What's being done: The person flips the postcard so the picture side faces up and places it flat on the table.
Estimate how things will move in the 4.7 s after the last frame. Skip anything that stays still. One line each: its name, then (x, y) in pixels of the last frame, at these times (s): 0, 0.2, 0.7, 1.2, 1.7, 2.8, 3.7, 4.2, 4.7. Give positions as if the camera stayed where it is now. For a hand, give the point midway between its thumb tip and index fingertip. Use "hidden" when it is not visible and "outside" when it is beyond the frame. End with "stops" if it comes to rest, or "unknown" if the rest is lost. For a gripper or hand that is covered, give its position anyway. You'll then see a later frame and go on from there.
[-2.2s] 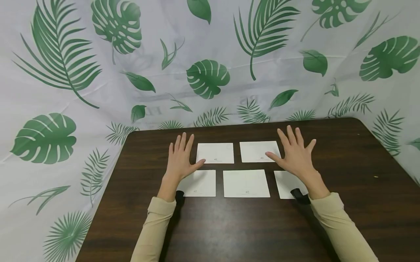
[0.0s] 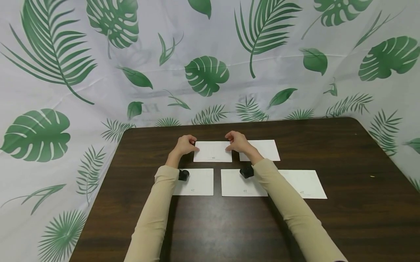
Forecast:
pale pink postcard with red lettering: (213, 151) (213, 151) (213, 151) (213, 150) (213, 150) (210, 145) (211, 142) (212, 144) (211, 147)

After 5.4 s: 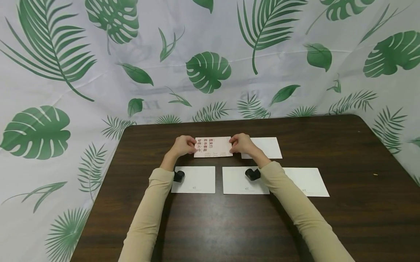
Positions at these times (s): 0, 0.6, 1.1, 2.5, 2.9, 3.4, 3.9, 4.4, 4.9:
left hand: (198, 147) (198, 149) (198, 149) (237, 141) (246, 140) stops
right hand: (232, 147) (232, 150) (231, 150) (263, 137) (272, 136) (275, 137) (275, 141) stops

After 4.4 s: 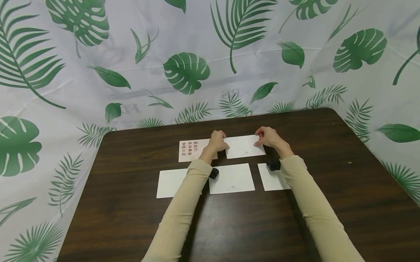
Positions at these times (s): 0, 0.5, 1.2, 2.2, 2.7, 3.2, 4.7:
right hand: (257, 140) (257, 139) (262, 143) (267, 138) (267, 141) (265, 144) (260, 147)

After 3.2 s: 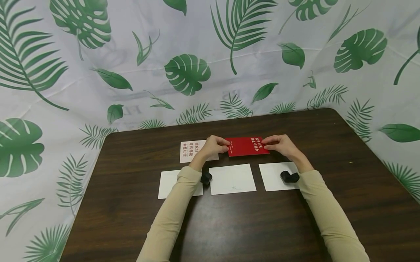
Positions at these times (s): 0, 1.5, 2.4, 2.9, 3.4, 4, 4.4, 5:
left hand: (231, 146) (232, 150) (215, 143) (198, 146) (181, 154) (166, 168) (163, 174) (165, 177)
right hand: (265, 144) (260, 147) (242, 142) (222, 148) (205, 159) (198, 168) (197, 171) (196, 175)

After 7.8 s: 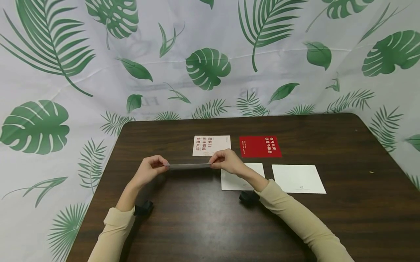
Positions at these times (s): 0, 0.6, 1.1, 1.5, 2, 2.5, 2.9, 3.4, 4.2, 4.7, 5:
blue postcard with large white characters: (188, 167) (189, 169) (190, 174) stops
left hand: (170, 167) (171, 168) (173, 173) (173, 173) (174, 174) (174, 174) (185, 169) (208, 165) (226, 167) stops
right hand: (212, 166) (213, 168) (212, 172) (210, 176) (209, 176) (209, 174) (215, 168) (226, 165) (249, 165) (255, 165) (257, 166)

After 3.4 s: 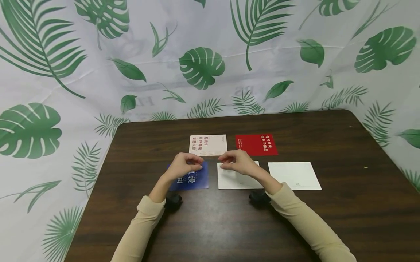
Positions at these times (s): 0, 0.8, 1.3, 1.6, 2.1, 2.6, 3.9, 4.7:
blue postcard with small white characters: (240, 175) (240, 175) (240, 175) (240, 175) (241, 175) (241, 175) (240, 169) (241, 163)
left hand: (204, 165) (223, 166) (224, 167) (224, 167) (224, 168) (224, 169) (221, 167) (219, 164)
right hand: (222, 164) (245, 164) (252, 164) (253, 164) (254, 165) (255, 167) (263, 167) (264, 163)

